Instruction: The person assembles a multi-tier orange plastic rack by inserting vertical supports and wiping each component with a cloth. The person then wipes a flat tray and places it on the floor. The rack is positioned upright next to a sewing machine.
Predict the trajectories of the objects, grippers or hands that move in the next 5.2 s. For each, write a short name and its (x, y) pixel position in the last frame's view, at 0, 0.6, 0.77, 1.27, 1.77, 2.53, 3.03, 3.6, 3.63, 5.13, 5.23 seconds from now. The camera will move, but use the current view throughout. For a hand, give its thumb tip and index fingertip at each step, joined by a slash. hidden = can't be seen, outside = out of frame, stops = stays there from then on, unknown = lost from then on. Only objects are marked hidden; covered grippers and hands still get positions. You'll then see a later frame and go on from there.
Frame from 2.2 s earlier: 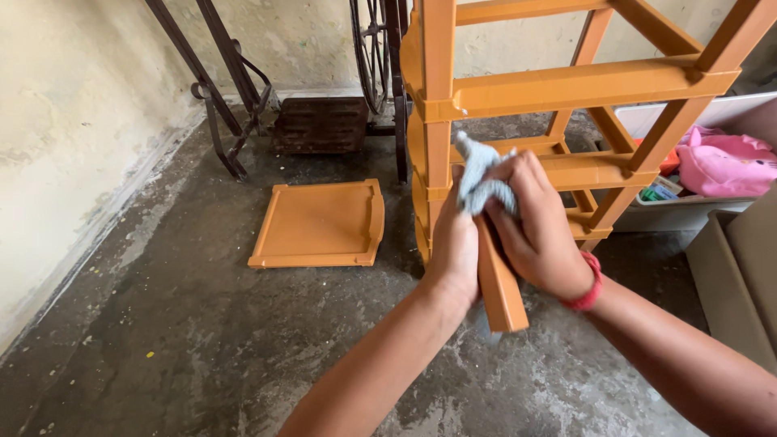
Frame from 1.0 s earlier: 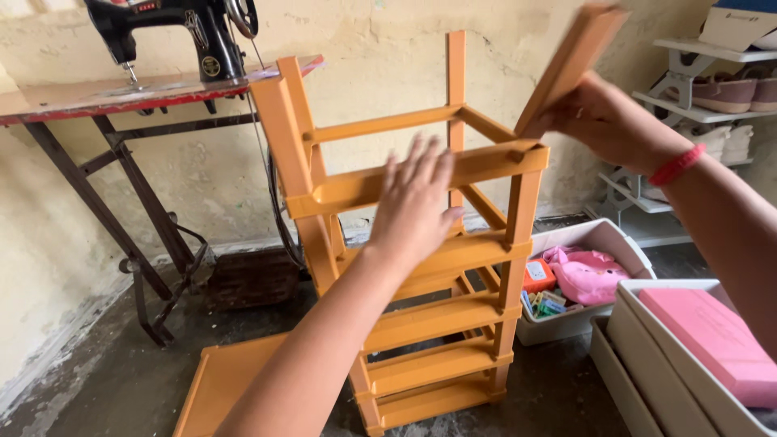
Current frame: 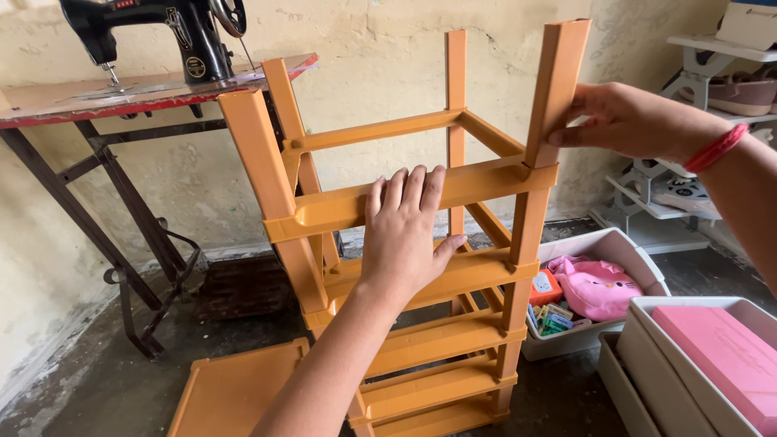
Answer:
orange plastic support post: (556, 95) (549, 106) (551, 108) (547, 100) (566, 108) hidden hidden hidden hidden hidden hidden
flat orange plastic tray: (237, 393) (237, 393) (237, 393) (237, 393) (237, 393) (237, 393) (237, 393) outside outside (404, 432) (428, 429)
left hand: (464, 236)/(434, 166) (467, 237)/(433, 168) (468, 236)/(433, 167) (467, 237)/(432, 169) (423, 291)/(405, 226) (307, 415)/(294, 417) (281, 409)/(285, 414) outside outside (391, 410)/(396, 410) (412, 403)/(405, 397)
right hand: (557, 138)/(545, 128) (559, 149)/(546, 143) (552, 158)/(538, 151) (524, 106)/(531, 101) (518, 170)/(555, 133) (416, 327)/(410, 293) outside outside outside outside outside

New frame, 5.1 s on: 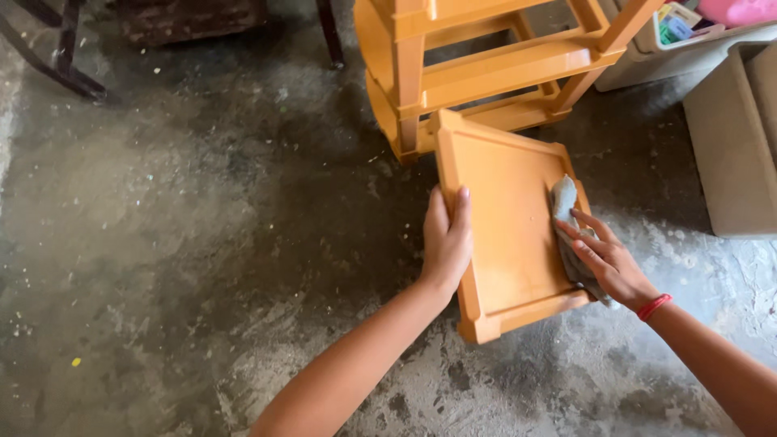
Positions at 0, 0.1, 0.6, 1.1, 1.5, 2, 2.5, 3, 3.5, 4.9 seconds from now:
light blue cloth: (567, 231) (582, 221) (585, 192) (600, 197) (471, 181) (623, 174) (456, 202) (546, 178) (540, 184) (515, 199)
flat orange plastic tray: (512, 226) (536, 218) (580, 236) (557, 268) (563, 270) (561, 282) (571, 275) stops
left hand: (466, 193)/(464, 191) (489, 184)/(469, 176) (500, 200)/(473, 192) (490, 258)/(461, 233) (488, 261)/(457, 235) (473, 278)/(453, 266) (476, 275)/(464, 241) stops
right hand: (578, 246)/(565, 222) (587, 247)/(579, 219) (572, 226)/(563, 203) (588, 212)/(584, 198) (481, 225)/(469, 205) (609, 192)/(613, 177) (481, 234)/(470, 211) (551, 210)/(545, 193) (559, 209)/(545, 191) (519, 223)/(511, 204)

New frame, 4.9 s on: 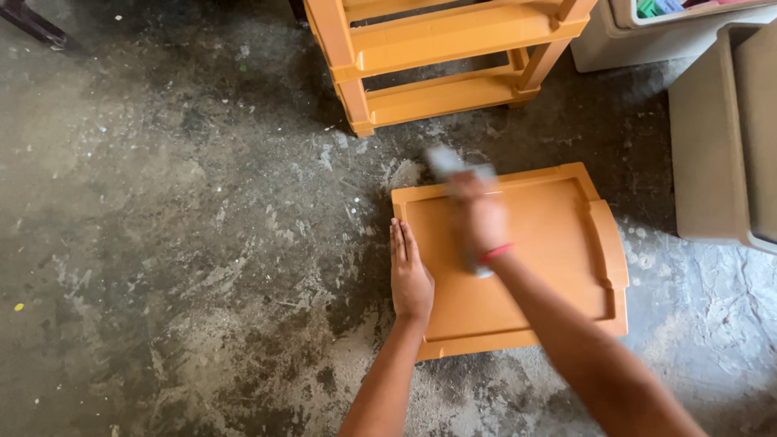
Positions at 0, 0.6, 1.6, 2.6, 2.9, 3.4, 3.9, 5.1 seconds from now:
light blue cloth: (456, 176) (546, 169) (537, 163) (547, 170) (533, 172) (427, 202) (561, 170) (494, 181)
right hand: (462, 203)/(457, 182) (559, 180)/(553, 159) (550, 179)/(544, 162) (560, 180)/(553, 159) (532, 184)/(544, 159) (447, 214)/(428, 193) (559, 186)/(569, 160) (482, 202)/(498, 175)

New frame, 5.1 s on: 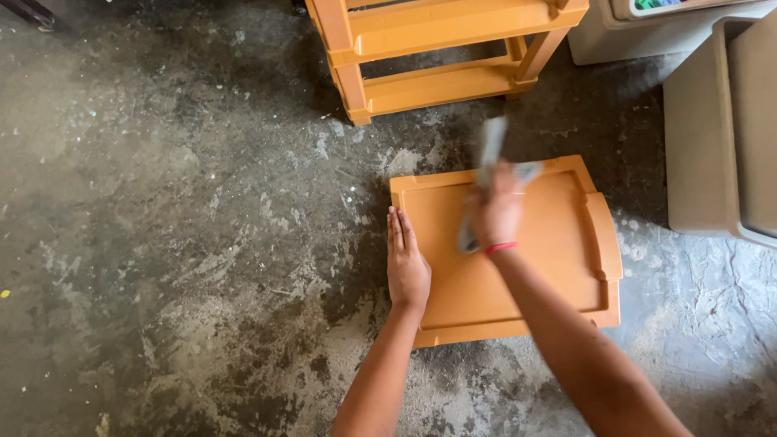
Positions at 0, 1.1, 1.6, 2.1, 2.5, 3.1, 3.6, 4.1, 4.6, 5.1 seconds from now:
light blue cloth: (487, 172) (428, 182) (501, 171) (427, 174) (475, 171) (411, 171) (568, 164) (387, 179) (580, 162) (396, 177)
left hand: (409, 246)/(398, 210) (422, 245)/(405, 211) (413, 245)/(403, 211) (426, 249)/(405, 212) (413, 246)/(404, 210) (437, 242)/(406, 212) (412, 244)/(402, 210) (430, 239)/(413, 209) (413, 241)/(404, 207) (434, 241)/(409, 210)
right hand: (475, 192)/(491, 165) (448, 198)/(433, 173) (526, 188)/(514, 164) (442, 198)/(430, 177) (497, 188)/(487, 169) (433, 203)/(414, 180) (572, 182)/(571, 154) (409, 203)/(389, 187) (594, 178)/(591, 151) (412, 205)/(392, 188)

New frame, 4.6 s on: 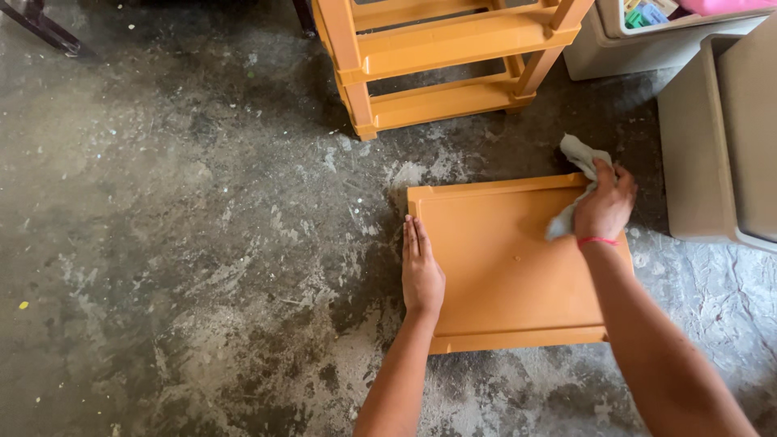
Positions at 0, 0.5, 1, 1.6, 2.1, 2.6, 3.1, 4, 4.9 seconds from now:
light blue cloth: (583, 172) (404, 189) (574, 169) (466, 183) (474, 183) (564, 175) (412, 188) (550, 207) (580, 215)
flat orange plastic tray: (516, 262) (516, 262) (516, 262) (516, 262) (516, 262) (516, 262) (516, 262) (496, 253) (504, 252)
left hand: (422, 252)/(413, 218) (443, 252)/(418, 221) (423, 254)/(413, 219) (425, 256)/(414, 221) (441, 260)/(417, 224) (427, 254)/(415, 222) (429, 247)/(416, 239) (409, 234)/(384, 226) (409, 239)/(382, 224)
right hand: (597, 188)/(593, 162) (420, 216)/(400, 200) (579, 188)/(581, 164) (486, 206)/(477, 184) (483, 213)/(476, 181) (565, 201)/(566, 167) (425, 218)/(407, 201) (540, 235)/(540, 211) (593, 217)/(585, 198)

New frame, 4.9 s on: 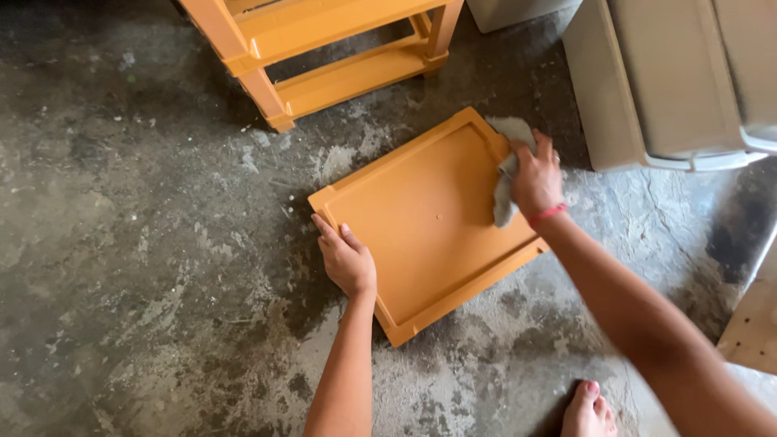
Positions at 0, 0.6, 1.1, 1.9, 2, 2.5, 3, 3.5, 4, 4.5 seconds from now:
light blue cloth: (510, 164) (432, 267) (435, 143) (496, 199) (441, 241) (531, 198) (420, 273) (576, 153) (744, 98) (485, 188)
flat orange plastic tray: (437, 222) (437, 222) (437, 222) (437, 222) (437, 222) (437, 222) (437, 222) (452, 216) (470, 187) (446, 241)
left hand: (344, 225)/(311, 215) (345, 223)/(312, 212) (346, 223)/(314, 212) (344, 221)/(310, 211) (344, 221)/(311, 210) (346, 220)/(317, 208) (345, 223)/(315, 211) (476, 299)/(458, 270) (412, 229)/(408, 215) (384, 178)/(383, 180)
right hand: (523, 164)/(513, 146) (416, 299)/(398, 290) (437, 179)/(435, 141) (495, 227)/(479, 208) (457, 267)/(445, 252) (534, 228)/(533, 208) (462, 285)/(439, 270) (601, 140)/(606, 127) outside (505, 192)/(488, 173)

